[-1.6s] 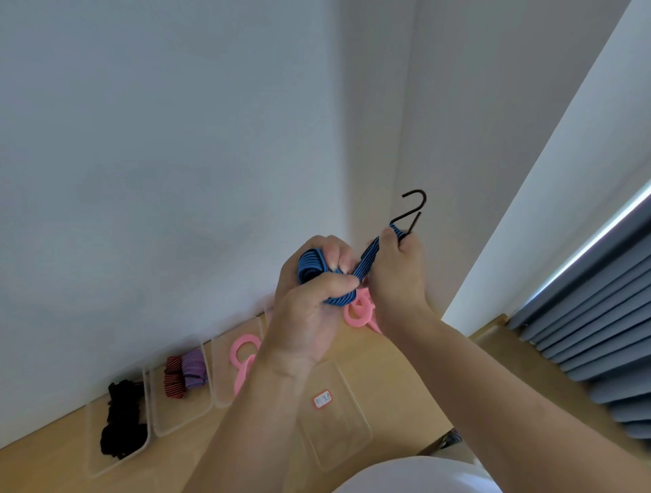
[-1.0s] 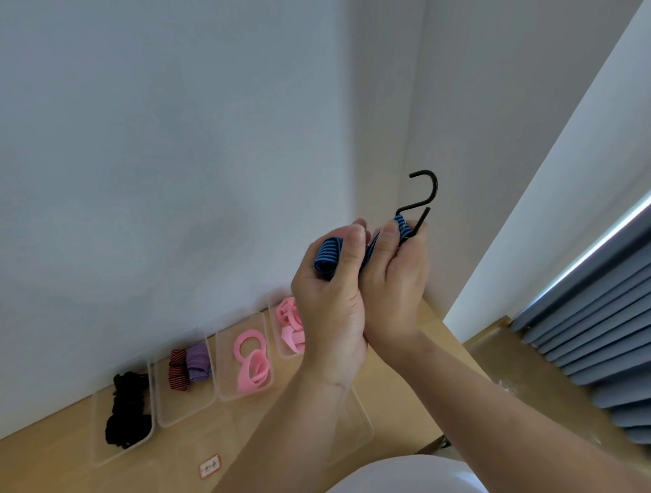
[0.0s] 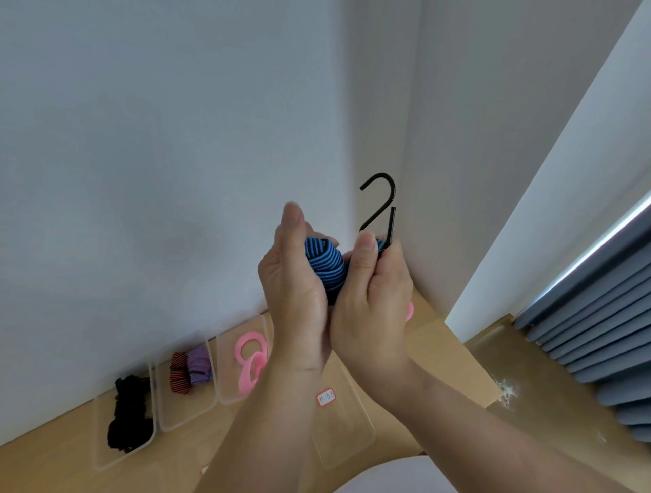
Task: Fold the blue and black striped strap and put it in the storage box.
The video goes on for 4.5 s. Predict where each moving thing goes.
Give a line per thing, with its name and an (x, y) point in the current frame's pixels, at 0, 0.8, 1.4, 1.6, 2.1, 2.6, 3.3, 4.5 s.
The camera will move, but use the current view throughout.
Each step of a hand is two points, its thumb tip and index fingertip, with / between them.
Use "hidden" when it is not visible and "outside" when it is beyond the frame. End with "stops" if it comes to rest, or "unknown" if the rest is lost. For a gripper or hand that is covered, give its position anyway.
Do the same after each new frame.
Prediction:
blue and black striped strap with hook: (330, 264) (345, 241) (345, 230) (347, 231) (323, 231) (310, 241) (324, 246) (314, 252)
left hand: (291, 203)/(327, 245) (372, 267)/(356, 241) (385, 228)/(393, 210) (373, 255)/(372, 191) (326, 268)/(347, 159) (313, 278)/(347, 196) (328, 280)/(339, 191) (313, 282)/(330, 206)
right hand: (371, 231)/(355, 264) (409, 201)/(381, 236) (407, 202)/(381, 205) (402, 212)/(381, 235) (362, 227)/(357, 255) (333, 247)/(337, 272) (368, 237)/(361, 239) (354, 246)/(347, 254)

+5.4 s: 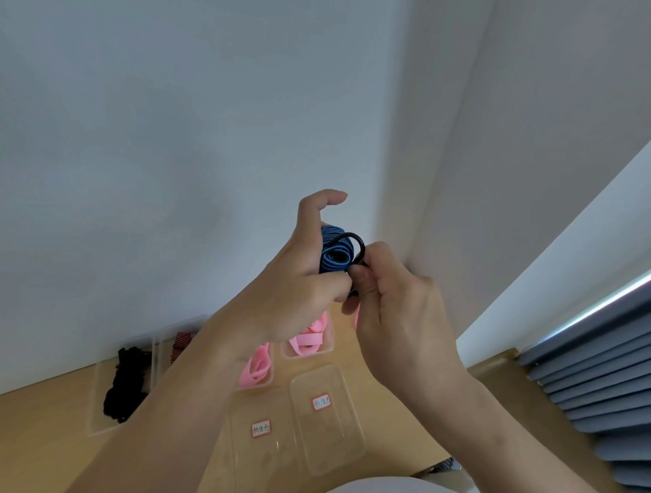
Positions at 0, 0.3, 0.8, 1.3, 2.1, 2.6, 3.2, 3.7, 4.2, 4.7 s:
blue and black striped strap with hook: (337, 250) (340, 248) (339, 259) (319, 334) (190, 431) (165, 394) (178, 385) stops
left hand: (333, 284)/(351, 197) (342, 280)/(352, 206) (341, 293)/(360, 221) (320, 340)/(325, 293) (193, 450)/(183, 418) (165, 405)/(172, 377) (182, 385)/(193, 375) (177, 379)/(188, 365) (197, 369)/(200, 335) (194, 365)/(202, 335)
right hand: (362, 266)/(356, 282) (365, 274)/(355, 284) (365, 268)/(363, 287) (365, 310)/(337, 316) (208, 435)/(207, 407) (188, 392)/(196, 384) (195, 386)/(209, 385) (203, 387)/(205, 389) (202, 384)/(209, 370) (206, 383)/(204, 375)

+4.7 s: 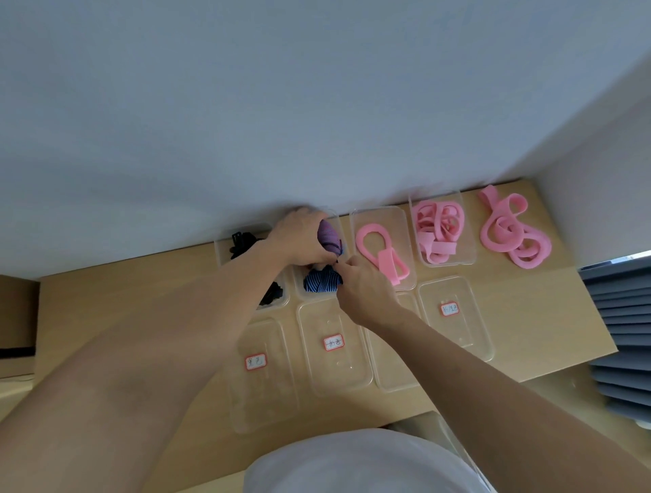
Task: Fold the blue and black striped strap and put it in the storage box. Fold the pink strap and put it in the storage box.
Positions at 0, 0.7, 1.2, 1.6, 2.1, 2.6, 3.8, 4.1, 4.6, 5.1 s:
left hand: (336, 261)/(328, 229) (338, 256)/(325, 229) (314, 280)/(315, 276) (316, 276)/(314, 259) (323, 276)/(319, 249) (325, 278)/(316, 244) (448, 276)/(435, 231) (554, 304)/(528, 261) (571, 294)/(547, 263) (523, 231)/(514, 233)
right hand: (347, 280)/(338, 271) (338, 279)/(334, 274) (345, 283)/(336, 280) (340, 273)/(342, 259) (338, 277)/(332, 247) (334, 278)/(327, 245) (498, 269)/(494, 248) (600, 304)/(587, 295) (624, 306)/(604, 293) (551, 229)/(533, 225)

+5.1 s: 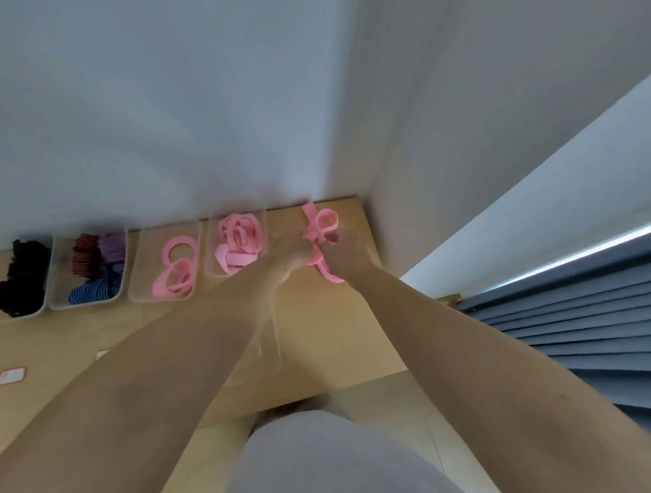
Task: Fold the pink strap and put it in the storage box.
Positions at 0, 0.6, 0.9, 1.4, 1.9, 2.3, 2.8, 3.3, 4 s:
pink strap with loop handles: (320, 229) (322, 233) (326, 220) (334, 204) (346, 186) (352, 160) (345, 135) (296, 120) (300, 78)
left hand: (311, 243)/(311, 246) (317, 214)/(317, 219) (319, 198)/(321, 196) (326, 189)/(325, 184) (343, 163)/(349, 155) (374, 124)/(373, 104) (360, 81)/(364, 57) (276, 35)/(264, 19) (299, 94)/(286, 46)
right hand: (322, 241)/(320, 238) (325, 220)/(319, 212) (327, 202)/(319, 199) (343, 188)/(337, 182) (368, 161)/(368, 155) (394, 115)/(382, 98) (394, 64)/(384, 62) (320, 16)/(317, 26) outside

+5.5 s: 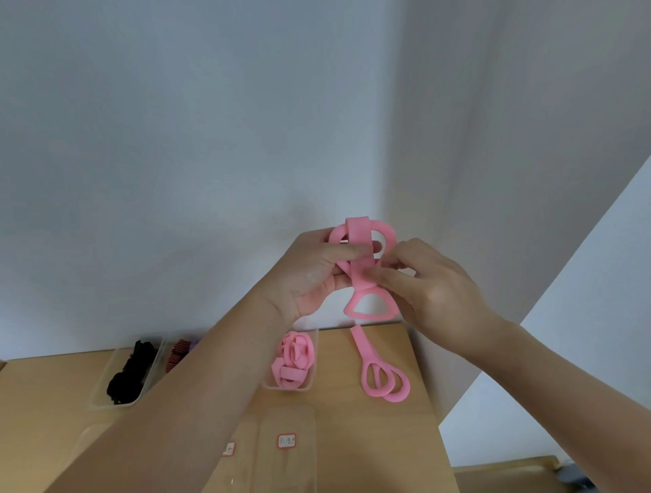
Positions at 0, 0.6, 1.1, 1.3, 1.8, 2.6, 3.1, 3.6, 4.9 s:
pink strap with loop handles: (362, 254) (355, 258) (368, 254) (365, 252) (357, 247) (367, 266) (397, 310) (379, 287) (318, 268)
left hand: (367, 251)/(373, 241) (355, 255)/(356, 231) (379, 265)/(374, 231) (376, 260)/(373, 225) (363, 261)/(372, 227) (355, 289)/(375, 273) (381, 319)/(402, 314) (362, 314)/(390, 301) (309, 259)/(313, 257)
right hand: (390, 277)/(373, 266) (383, 299)/(380, 290) (392, 242)/(392, 253) (391, 240)/(391, 235) (394, 234)/(384, 217) (380, 247)/(379, 233) (372, 234)/(380, 234) (388, 253)/(380, 255) (330, 255)/(325, 255)

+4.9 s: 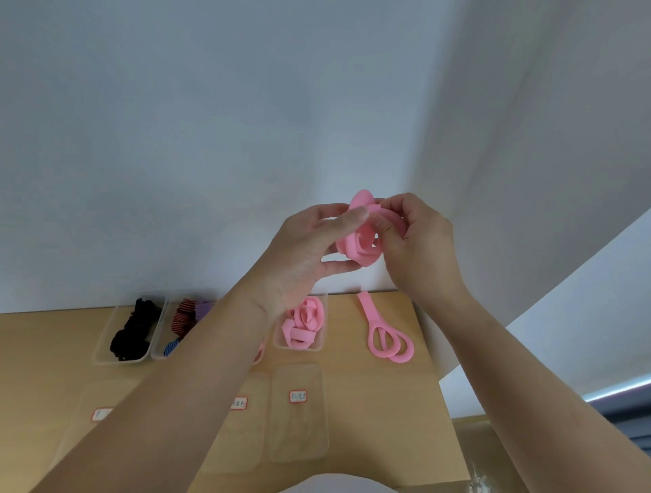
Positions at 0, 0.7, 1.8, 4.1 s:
pink strap with loop handles: (366, 228) (233, 313) (247, 321) (258, 316)
left hand: (365, 216)/(358, 216) (227, 310)/(228, 303) (238, 325)/(239, 327) (372, 337)/(378, 336)
right hand: (379, 215)/(375, 214) (245, 305)/(250, 307) (249, 346)/(250, 315) (398, 333)/(398, 337)

